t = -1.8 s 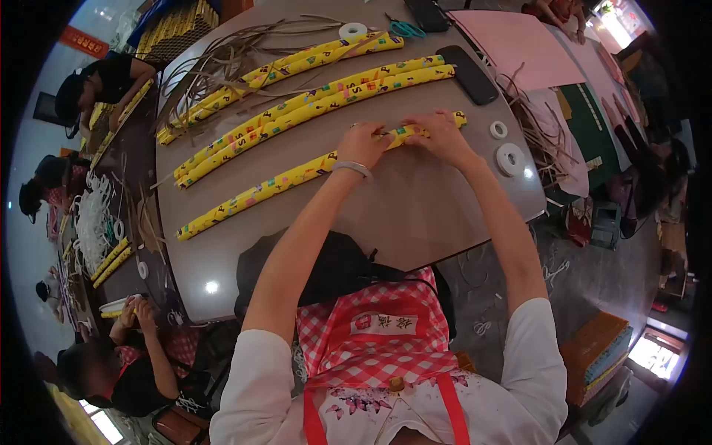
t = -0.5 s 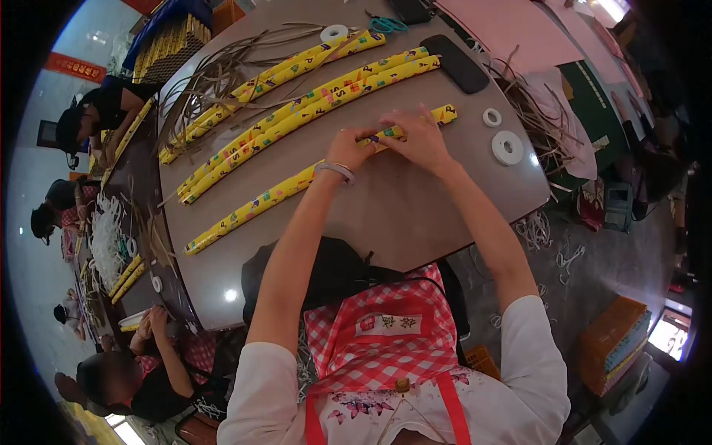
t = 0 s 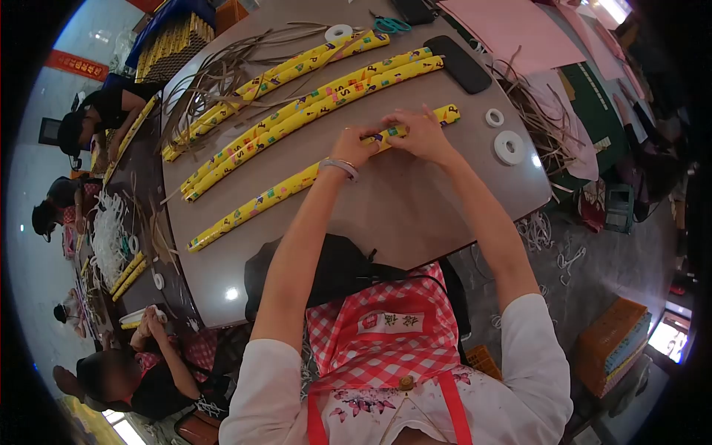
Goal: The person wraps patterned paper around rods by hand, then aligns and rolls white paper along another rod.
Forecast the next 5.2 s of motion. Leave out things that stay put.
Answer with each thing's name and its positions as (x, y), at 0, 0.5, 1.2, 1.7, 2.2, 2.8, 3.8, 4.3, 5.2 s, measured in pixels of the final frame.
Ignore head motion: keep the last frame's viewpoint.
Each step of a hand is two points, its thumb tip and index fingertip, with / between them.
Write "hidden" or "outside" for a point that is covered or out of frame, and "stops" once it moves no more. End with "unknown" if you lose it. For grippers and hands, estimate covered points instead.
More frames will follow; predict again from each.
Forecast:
rod wrapped in yellow patterned paper: (323, 169) (322, 168) (318, 172) (318, 171) (320, 170) (319, 170) (319, 170) (332, 231) (364, 229)
left hand: (379, 144)/(376, 132) (379, 144)/(375, 133) (377, 146)/(377, 132) (386, 142)/(376, 133) (386, 142)/(375, 132) (385, 143)/(376, 134) (385, 143)/(375, 134) (384, 227)/(385, 212) (457, 222)/(458, 210)
right hand: (391, 140)/(387, 122) (392, 141)/(386, 118) (395, 145)/(386, 107) (400, 130)/(411, 96) (437, 134)/(451, 87) (468, 112)/(484, 91) (459, 117)/(463, 108) (469, 216)/(479, 198) (470, 222)/(483, 203)

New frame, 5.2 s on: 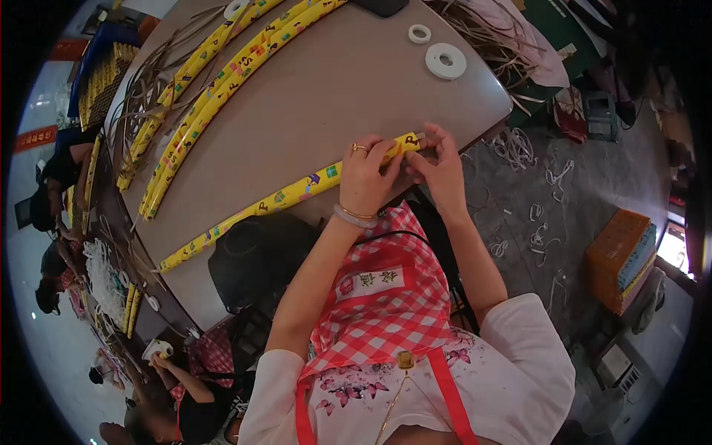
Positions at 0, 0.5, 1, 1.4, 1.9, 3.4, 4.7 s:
rod wrapped in yellow patterned paper: (293, 194) (288, 196) (284, 197) (283, 197) (284, 197) (273, 191) (254, 203)
left hand: (396, 157)/(392, 143) (395, 156)/(390, 142) (393, 157)/(388, 144) (394, 157)/(389, 144) (394, 157)/(389, 143) (354, 200)/(351, 198) (285, 194)/(285, 173)
right hand: (411, 154)/(425, 128) (414, 153)/(426, 129) (408, 152)/(416, 123) (409, 148)/(417, 122) (408, 153)/(421, 121) (411, 127)/(428, 98) (324, 172)/(323, 148)

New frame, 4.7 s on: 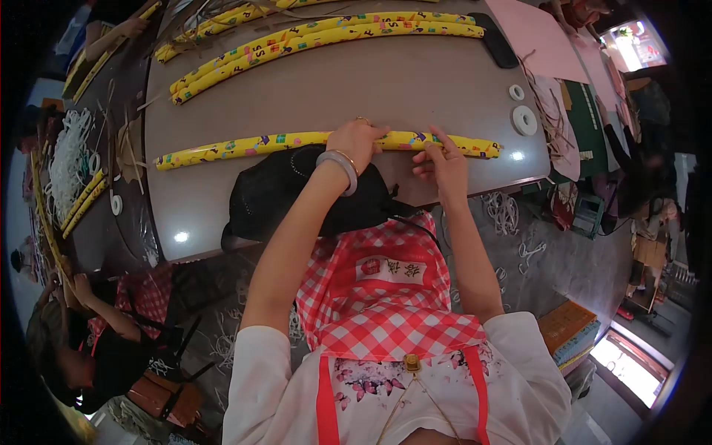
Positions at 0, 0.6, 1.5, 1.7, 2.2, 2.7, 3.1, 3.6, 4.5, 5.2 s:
rod wrapped in yellow patterned paper: (336, 139) (336, 139) (323, 136) (323, 128) (330, 113) (308, 113) (298, 112) (285, 114) (305, 119) (316, 118)
left hand: (377, 147)/(385, 129) (377, 147)/(385, 129) (374, 145)/(383, 130) (370, 136)/(375, 118) (261, 133)/(258, 99) (260, 131)/(261, 103) (260, 130)/(260, 104) (255, 131)/(255, 107) (259, 147)/(264, 127) (292, 121)/(297, 113)
right hand: (430, 147)/(430, 129) (433, 152)/(437, 134) (408, 149)/(403, 128) (410, 137)/(405, 120) (374, 123)/(366, 94) (329, 124)/(303, 110) (316, 120)/(295, 110) (311, 122)/(302, 101) (309, 133)/(294, 125) (311, 132)/(310, 116)

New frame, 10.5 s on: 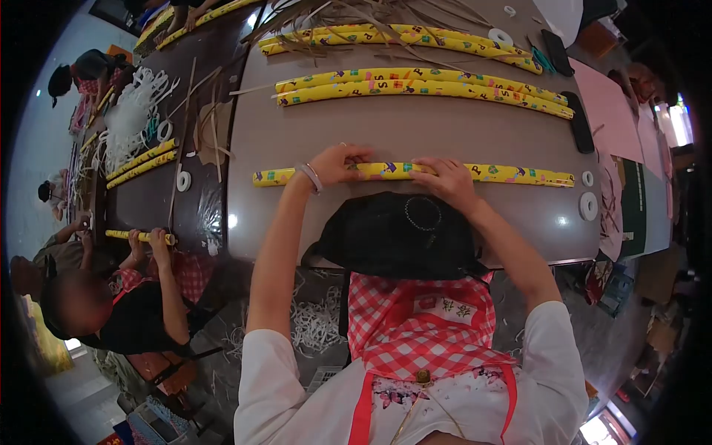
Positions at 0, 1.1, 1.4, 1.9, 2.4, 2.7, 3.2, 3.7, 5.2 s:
rod wrapped in yellow patterned paper: (423, 171) (424, 171) (417, 170) (407, 172) (410, 169) (401, 171) (407, 170) (421, 168) (454, 169)
left hand: (361, 177)/(372, 153) (356, 174)/(359, 147) (258, 184)/(245, 175) (312, 170)/(250, 194) (268, 187)/(223, 210) (268, 179)/(233, 196) (264, 178)/(245, 182) (263, 180)/(240, 181) (344, 176)/(354, 158)
right hand: (419, 182)/(419, 175) (422, 182)/(419, 176) (418, 178)/(415, 175) (418, 179)/(414, 174) (418, 178)/(413, 172) (416, 178)/(412, 173) (417, 178)/(413, 174) (418, 180)/(418, 168) (468, 199)/(471, 170)

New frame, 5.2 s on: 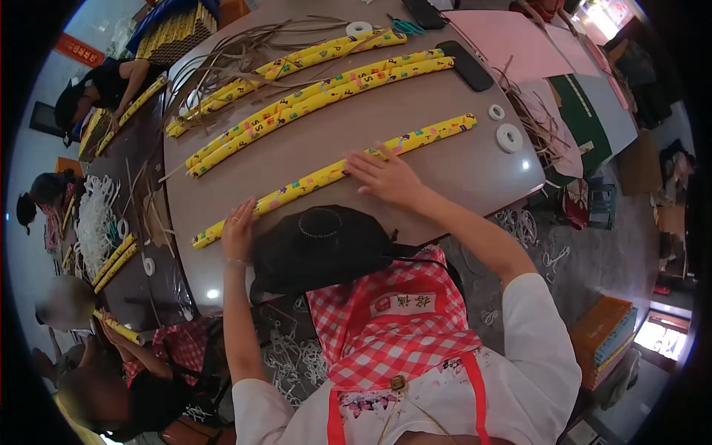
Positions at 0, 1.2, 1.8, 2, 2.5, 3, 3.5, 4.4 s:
rod wrapped in yellow patterned paper: (337, 170) (289, 187) (155, 242) (280, 293) (327, 281) (318, 285) (297, 294) (301, 297)
left hand: (253, 217)/(253, 199) (233, 229)/(221, 213) (279, 370)/(258, 282) (262, 308)/(279, 258) (263, 277)/(284, 258) (238, 278)/(255, 267) (231, 283)/(251, 270) (228, 284)/(248, 272)
right hand: (361, 191)/(348, 164) (349, 161)/(341, 160) (211, 299)/(182, 205) (308, 293)/(298, 266) (366, 266)/(358, 268) (370, 286)/(353, 275) (371, 299)/(357, 285) (366, 303)/(357, 293)

